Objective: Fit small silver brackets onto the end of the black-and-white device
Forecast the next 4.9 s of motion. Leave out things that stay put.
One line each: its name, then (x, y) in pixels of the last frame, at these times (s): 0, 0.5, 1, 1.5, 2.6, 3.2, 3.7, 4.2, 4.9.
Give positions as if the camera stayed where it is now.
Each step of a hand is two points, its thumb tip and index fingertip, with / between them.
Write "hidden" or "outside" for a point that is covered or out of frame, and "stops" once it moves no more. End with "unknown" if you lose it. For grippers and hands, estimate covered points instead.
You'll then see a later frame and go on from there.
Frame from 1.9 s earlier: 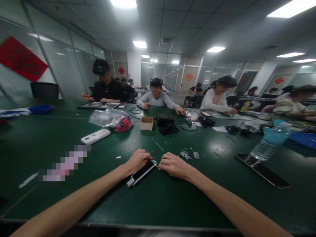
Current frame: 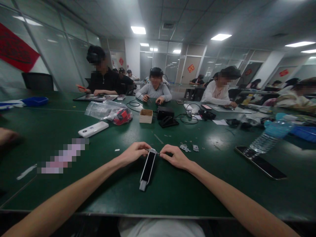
black-and-white device: (148, 168) (147, 168) (142, 170) (138, 172) (137, 173) (138, 175) (137, 176) (133, 182) (146, 175)
left hand: (149, 153)/(152, 151) (155, 151)/(154, 151) (157, 156)/(154, 154) (156, 162)/(154, 157) (160, 163)/(156, 162) (159, 165)/(157, 162) (158, 170)/(157, 166) (152, 178)/(156, 174) (154, 164)/(160, 154)
right hand: (161, 155)/(160, 157) (161, 153)/(159, 157) (158, 158)/(158, 161) (158, 164)/(159, 164) (158, 165)/(158, 166) (161, 167)/(161, 168) (161, 167)/(160, 170) (158, 181)/(161, 182) (161, 158)/(161, 160)

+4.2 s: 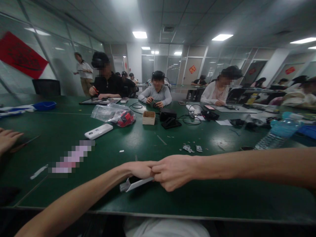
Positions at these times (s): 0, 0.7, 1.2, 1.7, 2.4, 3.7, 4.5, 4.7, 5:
black-and-white device: (138, 182) (151, 175) (157, 175) (159, 171) (162, 168) stops
left hand: (156, 178)/(160, 174) (158, 165)/(163, 154) (158, 166)/(164, 151) (159, 161)/(162, 144) (156, 154)/(156, 155) (156, 154)/(155, 155) (163, 161)/(162, 159) (163, 161)/(162, 159) (161, 158)/(161, 158)
right hand: (163, 181)/(165, 182) (165, 159)/(165, 161) (164, 157)/(164, 158) (165, 155)/(163, 156) (167, 155)/(166, 156) (189, 142)/(190, 143) (162, 159)/(162, 162) (162, 159)/(162, 163) (164, 158)/(161, 160)

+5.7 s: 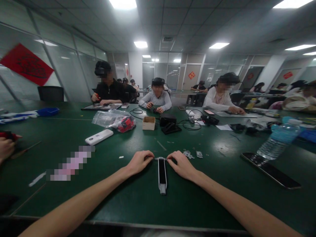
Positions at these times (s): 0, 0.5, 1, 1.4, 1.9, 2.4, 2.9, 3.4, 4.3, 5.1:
right hand: (168, 160)/(167, 161) (167, 160)/(166, 161) (167, 159)/(166, 161) (167, 160)/(166, 161) (167, 160)/(166, 161) (168, 159)/(166, 158) (203, 146)/(202, 147) (209, 153)/(208, 152) (190, 146)/(191, 147) (169, 160)/(169, 161)

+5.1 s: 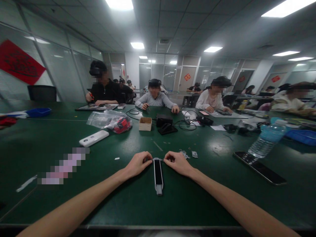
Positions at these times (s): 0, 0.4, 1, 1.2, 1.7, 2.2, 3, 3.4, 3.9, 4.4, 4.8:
left hand: (152, 161)/(152, 161) (152, 161)/(152, 161) (156, 168)/(156, 166) (156, 167)/(157, 167) (156, 168)/(157, 166) (148, 160)/(150, 159) (151, 162)/(153, 161) (152, 162)/(153, 159) (151, 161)/(151, 159) stops
right hand: (165, 160)/(165, 161) (166, 161)/(165, 161) (161, 165)/(157, 167) (161, 166)/(157, 168) (159, 166)/(158, 166) (167, 158)/(164, 156) (164, 161)/(162, 161) (166, 158)/(165, 158) (192, 145)/(191, 145) (185, 151)/(184, 152) (185, 152)/(185, 154)

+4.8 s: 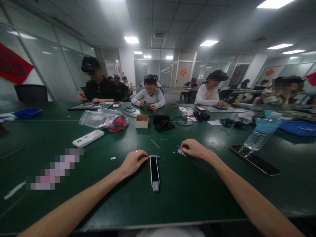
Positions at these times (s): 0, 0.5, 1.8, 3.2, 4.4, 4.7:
right hand: (182, 148)/(182, 150) (182, 145)/(180, 146) (165, 155)/(162, 155) (160, 159)/(158, 158) (158, 160)/(156, 157) (158, 160)/(156, 157)

